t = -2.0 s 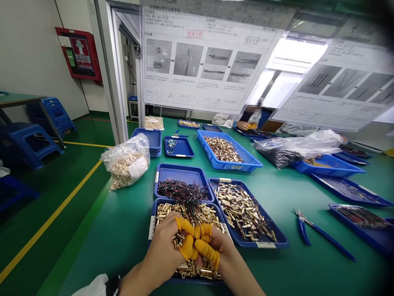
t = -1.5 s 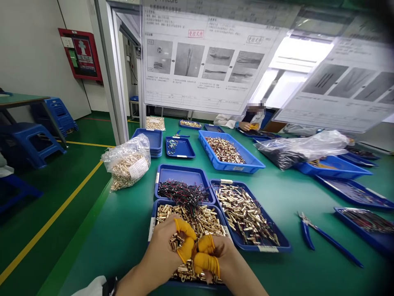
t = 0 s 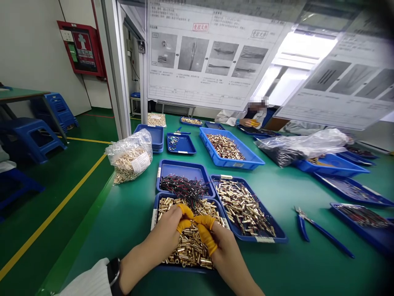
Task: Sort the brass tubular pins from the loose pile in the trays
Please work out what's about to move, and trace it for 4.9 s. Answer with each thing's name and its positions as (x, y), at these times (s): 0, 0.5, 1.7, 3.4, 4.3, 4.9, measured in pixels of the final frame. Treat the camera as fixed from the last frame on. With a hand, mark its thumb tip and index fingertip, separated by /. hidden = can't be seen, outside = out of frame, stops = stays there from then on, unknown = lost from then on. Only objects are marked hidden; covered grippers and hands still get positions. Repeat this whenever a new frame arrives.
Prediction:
brass tubular pin: (190, 220) (192, 222) (196, 231) hidden hidden hidden
thin black and red wire: hidden hidden hidden hidden (194, 190) (192, 216)
left hand: (176, 225)/(191, 221) (177, 225)/(193, 222) (183, 232)/(191, 236) (184, 238)/(194, 239) (181, 218)/(188, 219) (196, 218)/(188, 218)
right hand: (198, 225)/(191, 222) (200, 225)/(193, 225) (198, 225)/(200, 234) (196, 233)/(199, 230) (199, 189)/(194, 191) (186, 217)/(189, 223)

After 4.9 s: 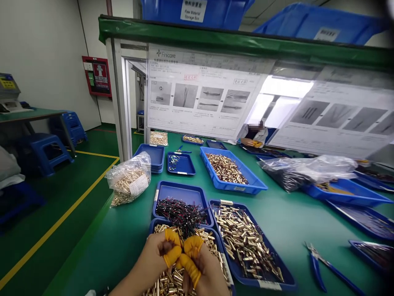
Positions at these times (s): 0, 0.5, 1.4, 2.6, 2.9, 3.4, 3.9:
left hand: (188, 253)/(180, 252) (181, 238)/(176, 242) (176, 246)/(181, 244) (162, 270)/(181, 277) (171, 273)/(183, 288) (172, 265)/(182, 256) (163, 270)/(180, 271)
right hand: (176, 251)/(181, 258) (178, 260)/(182, 251) (187, 253)/(180, 250) (177, 271)/(189, 278) outside/(183, 277) (204, 258)/(208, 261) (188, 233)/(183, 231)

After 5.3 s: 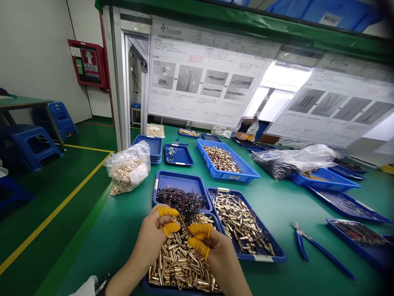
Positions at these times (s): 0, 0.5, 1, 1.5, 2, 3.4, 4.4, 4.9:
thin black and red wire: (183, 224) (187, 227) (187, 227) (195, 229) (196, 234) hidden hidden hidden
brass tubular pin: hidden (180, 221) (181, 224) (188, 231) (190, 235) hidden hidden hidden
left hand: (180, 223)/(177, 214) (182, 221)/(181, 217) (182, 224)/(182, 220) (185, 236)/(190, 231) (187, 233)/(187, 232) (176, 247)/(195, 246) (178, 225)/(183, 223) (187, 239)/(189, 240)
right hand: (187, 237)/(189, 231) (190, 233)/(187, 229) (190, 233)/(184, 228) (195, 231)/(193, 226) (201, 225)/(190, 230) (196, 234)/(198, 239) (196, 235)/(191, 232) (185, 244)/(191, 248)

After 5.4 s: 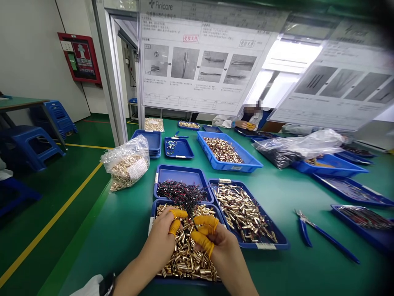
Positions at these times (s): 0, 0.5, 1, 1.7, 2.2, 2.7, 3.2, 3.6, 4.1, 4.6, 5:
thin black and red wire: (195, 224) (190, 233) (189, 228) (189, 229) (197, 229) hidden hidden hidden hidden hidden hidden
brass tubular pin: hidden (182, 217) (185, 223) (185, 228) (189, 230) (192, 235) hidden hidden hidden hidden hidden
thin black and red wire: hidden hidden hidden hidden hidden hidden hidden (172, 206) (187, 224) (194, 232) (193, 230)
left hand: (171, 227)/(185, 222) (179, 217)/(186, 216) (187, 219)/(188, 221) (186, 223)/(186, 225) (183, 232)/(191, 229) (184, 234)/(190, 234) (190, 250)/(195, 257) (166, 213)/(175, 205) (185, 216)/(182, 217) (187, 233)/(195, 236) (185, 226)/(188, 225)
right hand: (193, 233)/(195, 223) (192, 231)/(198, 249) (191, 233)/(187, 237) (189, 233)/(186, 234) (196, 228)/(194, 230) (201, 235)/(202, 247) (190, 242)/(195, 239) (229, 211)/(237, 210) (196, 232)/(191, 224) (195, 244)/(193, 244) (197, 231)/(199, 234)

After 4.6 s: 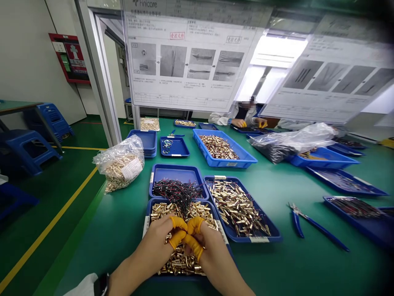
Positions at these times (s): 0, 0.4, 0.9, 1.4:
thin black and red wire: (187, 230) (185, 228) (190, 223) (182, 224)
left hand: (180, 232)/(188, 234) (178, 225)/(181, 224) (151, 234)/(169, 236) (167, 227)/(180, 225)
right hand: (189, 242)/(186, 242) (188, 229)/(191, 232) (186, 226)/(189, 230) (188, 230)/(181, 228)

